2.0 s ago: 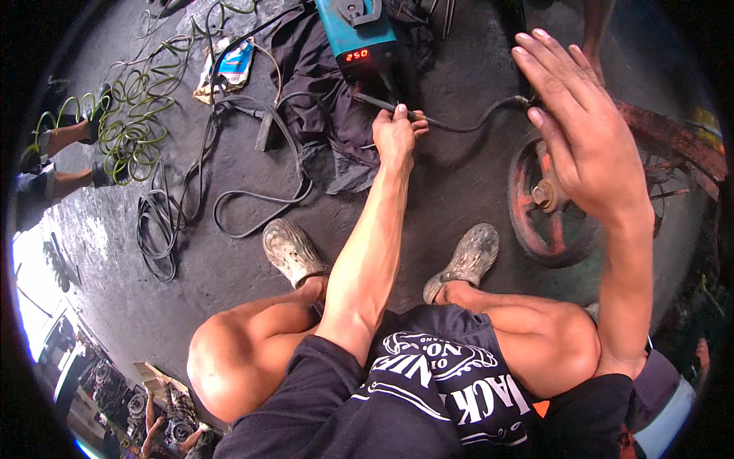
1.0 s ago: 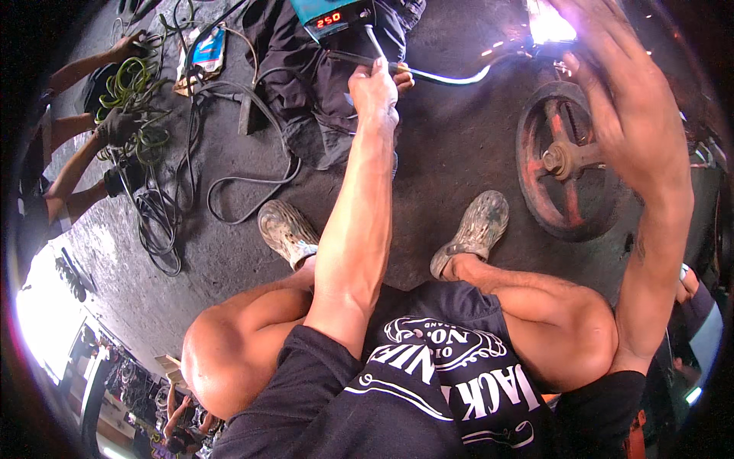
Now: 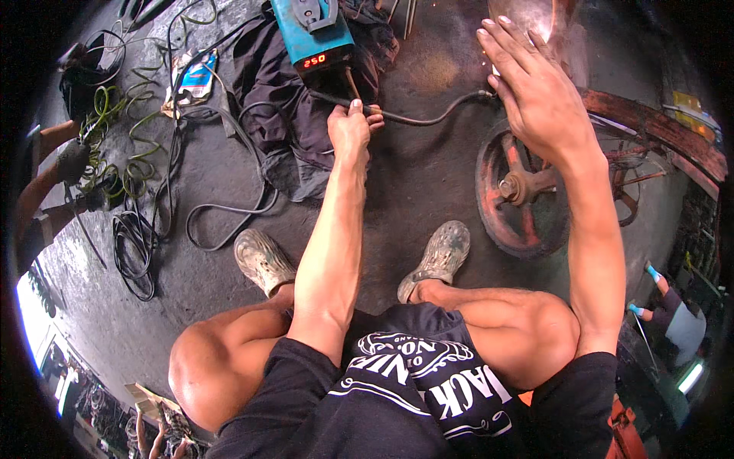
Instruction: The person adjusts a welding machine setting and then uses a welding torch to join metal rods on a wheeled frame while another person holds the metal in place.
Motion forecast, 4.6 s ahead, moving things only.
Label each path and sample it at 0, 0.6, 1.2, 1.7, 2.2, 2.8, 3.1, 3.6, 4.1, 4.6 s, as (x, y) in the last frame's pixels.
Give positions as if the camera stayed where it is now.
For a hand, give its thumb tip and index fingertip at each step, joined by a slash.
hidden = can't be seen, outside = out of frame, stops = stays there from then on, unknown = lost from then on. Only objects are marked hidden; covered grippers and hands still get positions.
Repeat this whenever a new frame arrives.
black welding ground cable: (409, 122) (407, 120) (405, 120) (407, 119) (409, 120) (404, 119) (400, 117) (374, 117) (398, 116) (406, 119)
left hand: (357, 99)/(363, 103) (353, 99)/(361, 104) (357, 99)/(365, 104) (357, 98)/(362, 105) (358, 97)/(366, 104) (358, 99)/(363, 103) (352, 99)/(356, 102) (344, 95)/(352, 101) (349, 97)/(345, 102) (354, 99)/(361, 104)

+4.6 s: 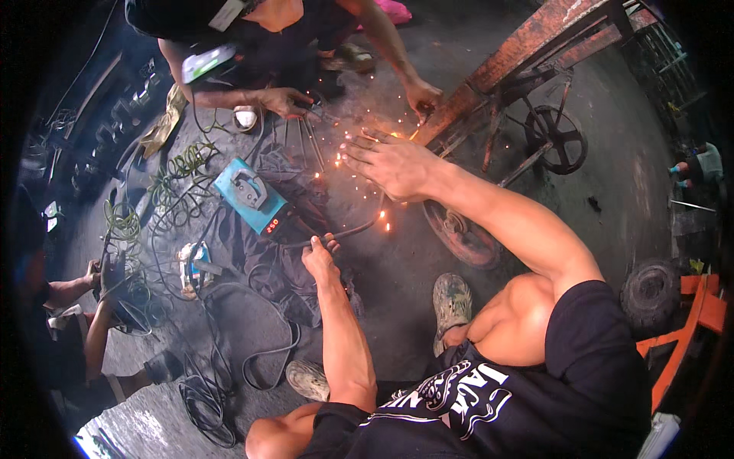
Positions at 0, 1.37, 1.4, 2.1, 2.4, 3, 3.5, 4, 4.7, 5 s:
black welding ground cable: (354, 229) (367, 224) (370, 224) (356, 228) (356, 231) (355, 229) (355, 230) (354, 230) (346, 233) (348, 231)
left hand: (312, 238)/(319, 238) (324, 229)/(330, 234) (323, 228)/(330, 233) (319, 231)/(324, 233) (314, 235)/(322, 239) (314, 234)/(320, 234) (314, 235)/(320, 236) (313, 236)/(319, 237) (308, 237)/(316, 238) (306, 236)/(314, 237)
right hand: (370, 177)/(345, 157) (378, 174)/(356, 158) (377, 173)/(354, 157) (375, 181)/(349, 162) (370, 189)/(348, 167) (369, 185)/(345, 163) (370, 184)/(346, 164) (369, 183)/(348, 161) (355, 188)/(336, 165) (353, 188)/(334, 165)

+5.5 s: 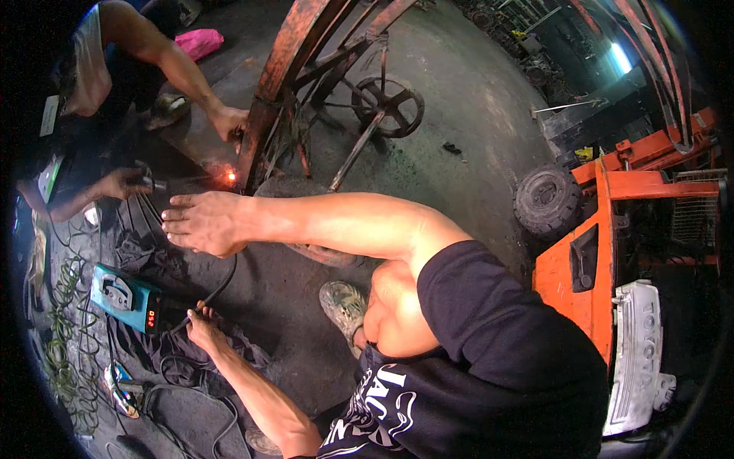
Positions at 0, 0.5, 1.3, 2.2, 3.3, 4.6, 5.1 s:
right hand: (194, 250)/(170, 237) (200, 242)/(174, 230) (198, 228)/(172, 216) (202, 232)/(176, 223) (198, 236)/(172, 228) stops

